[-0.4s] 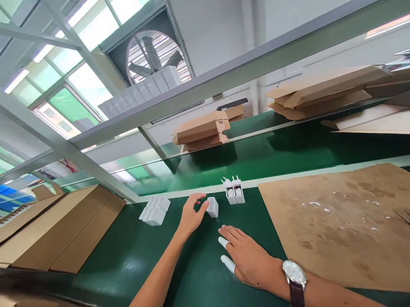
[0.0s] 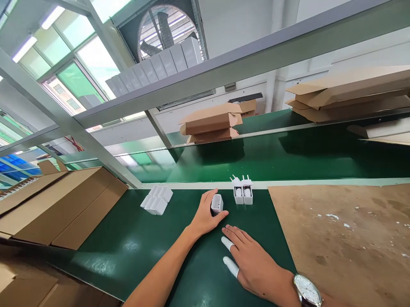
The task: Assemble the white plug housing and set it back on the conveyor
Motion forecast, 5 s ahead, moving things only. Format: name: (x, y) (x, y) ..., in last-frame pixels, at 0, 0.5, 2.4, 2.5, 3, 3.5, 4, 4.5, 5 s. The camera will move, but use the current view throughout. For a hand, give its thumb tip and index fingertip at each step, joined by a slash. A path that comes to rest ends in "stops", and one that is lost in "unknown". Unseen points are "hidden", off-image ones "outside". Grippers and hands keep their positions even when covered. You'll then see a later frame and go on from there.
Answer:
empty white plastic housing shell: (217, 204) (200, 197) (200, 192) stops
pair of white charger plugs: (243, 192) (243, 192) (241, 193) (239, 195) (211, 202) (212, 205) (237, 223) (238, 229) (238, 229)
left hand: (225, 211)/(218, 190) (206, 197)/(198, 184) (254, 205)/(226, 178) (245, 204)/(224, 182) (202, 198)/(213, 193) (203, 202)/(217, 194) (227, 220)/(235, 216) (227, 226)/(238, 218) (228, 227)/(240, 224)

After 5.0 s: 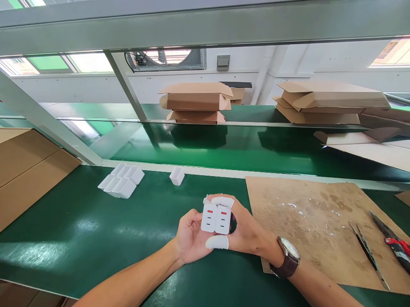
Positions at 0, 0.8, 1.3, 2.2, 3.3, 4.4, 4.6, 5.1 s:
pair of white charger plugs: (216, 217) (214, 217) (211, 212) (211, 214) (212, 212) (206, 194) (208, 195) (211, 195)
left hand: (205, 215)/(218, 212) (203, 214)/(215, 206) (201, 210)/(217, 201) (200, 211)/(213, 209) (202, 210)/(215, 205) (211, 205)/(207, 192) (214, 205)/(206, 186) (219, 208)/(209, 171)
right hand: (208, 238)/(209, 203) (223, 204)/(214, 194) (231, 197)/(224, 185) (214, 222)/(207, 202) (213, 222)/(208, 200) (193, 275)/(197, 266) (196, 272)/(198, 265) (194, 267)/(192, 262)

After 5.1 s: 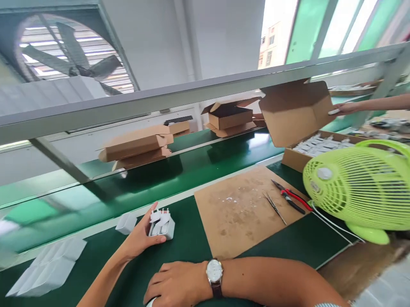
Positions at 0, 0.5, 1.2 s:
pair of white charger plugs: (161, 224) (171, 202) (179, 201)
left hand: (167, 232)/(159, 203) (180, 207)/(166, 189) (186, 208)/(176, 188)
right hand: outside (158, 305)/(155, 304) outside/(157, 303)

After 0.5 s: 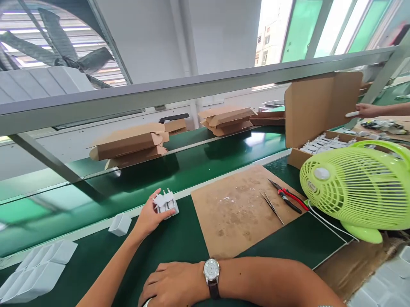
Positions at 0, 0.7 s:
pair of white charger plugs: (166, 204) (175, 202)
left hand: (175, 208)/(161, 190) (182, 210)/(171, 189)

